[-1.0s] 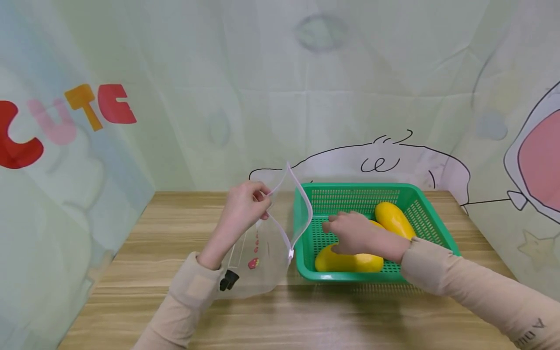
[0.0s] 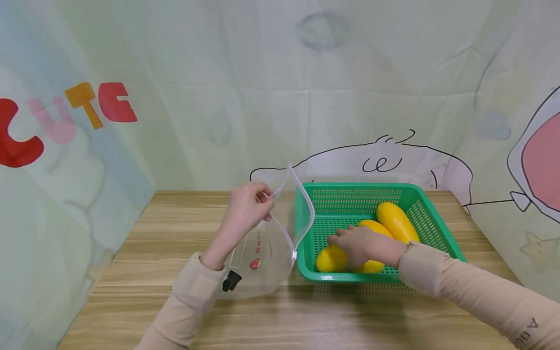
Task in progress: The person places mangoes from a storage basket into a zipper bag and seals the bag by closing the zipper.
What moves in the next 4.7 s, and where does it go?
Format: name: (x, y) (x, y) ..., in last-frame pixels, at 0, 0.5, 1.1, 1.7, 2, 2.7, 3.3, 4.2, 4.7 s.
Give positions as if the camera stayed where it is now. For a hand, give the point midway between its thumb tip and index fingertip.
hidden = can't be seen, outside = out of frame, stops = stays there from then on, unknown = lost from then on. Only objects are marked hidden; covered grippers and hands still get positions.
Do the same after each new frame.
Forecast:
yellow mango: (350, 260) (350, 259) (350, 260) (350, 259) (349, 256) (348, 251) (343, 247) (339, 238) (339, 231)
right hand: (326, 253) (331, 251) (331, 253) (332, 253) (330, 250) (330, 246) (328, 241) (327, 233) (327, 227)

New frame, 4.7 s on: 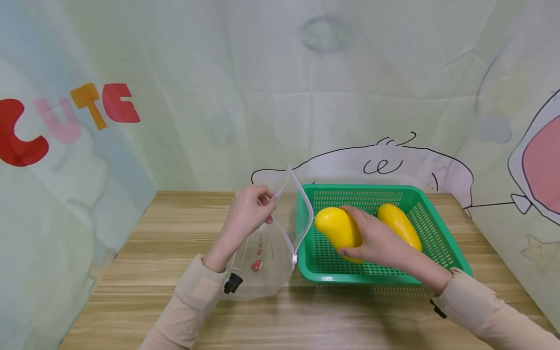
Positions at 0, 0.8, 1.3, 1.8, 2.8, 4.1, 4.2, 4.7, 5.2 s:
yellow mango: (340, 232) (339, 226) (336, 220) (329, 210) (302, 202) (297, 211) (297, 212) (293, 218) (291, 221)
right hand: (328, 228) (326, 220) (324, 213) (317, 204) (293, 195) (286, 194) stops

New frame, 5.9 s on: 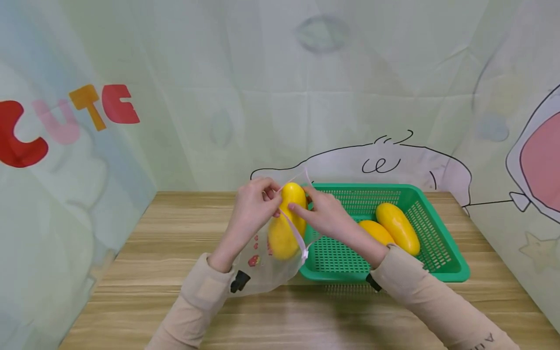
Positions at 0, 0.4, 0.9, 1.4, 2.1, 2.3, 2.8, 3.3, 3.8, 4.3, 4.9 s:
yellow mango: (288, 221) (284, 221) (255, 242) stops
right hand: (282, 199) (286, 199) (287, 204) (295, 205) (305, 208) (307, 209) (316, 214) (327, 217) (335, 218) (339, 220) (343, 224)

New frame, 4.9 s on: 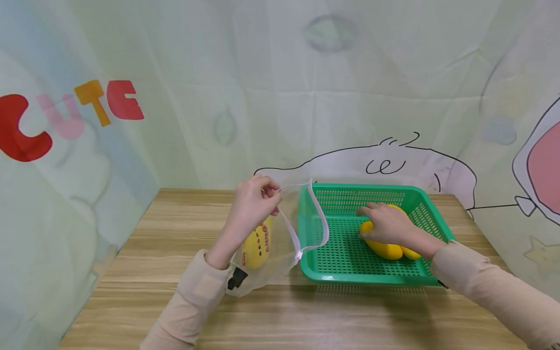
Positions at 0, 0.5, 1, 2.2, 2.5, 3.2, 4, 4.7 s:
right hand: (347, 225) (350, 226) (352, 227) (353, 233) stops

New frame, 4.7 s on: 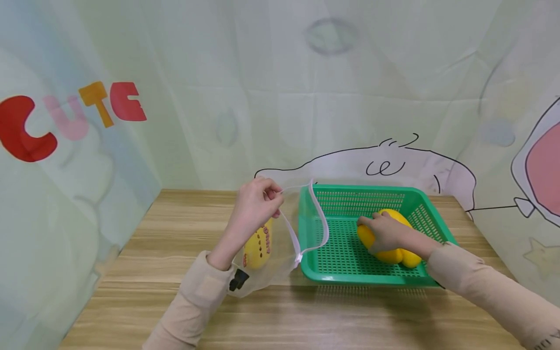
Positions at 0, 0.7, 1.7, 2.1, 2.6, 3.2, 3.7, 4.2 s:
orange-yellow mango: (379, 244) (373, 243) (359, 238) (356, 236) (353, 234) (344, 227) (334, 222) (312, 216)
right hand: (351, 236) (346, 232) (334, 225) (332, 224) (329, 220) (321, 214) (308, 209) (289, 203)

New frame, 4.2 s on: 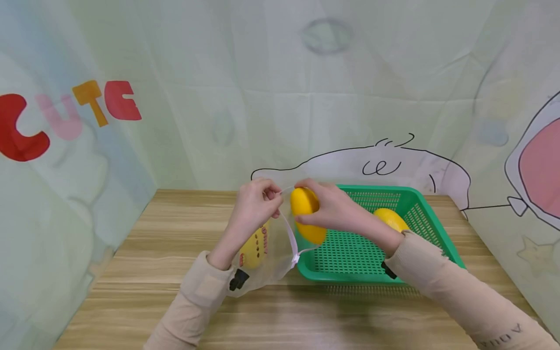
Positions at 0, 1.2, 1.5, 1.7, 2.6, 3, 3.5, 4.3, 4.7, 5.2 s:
orange-yellow mango: (308, 216) (292, 229) (273, 240) stops
right hand: (286, 203) (280, 209) (285, 218) (288, 218) (311, 215) (319, 218) (330, 222) (343, 225) (347, 228) (352, 227)

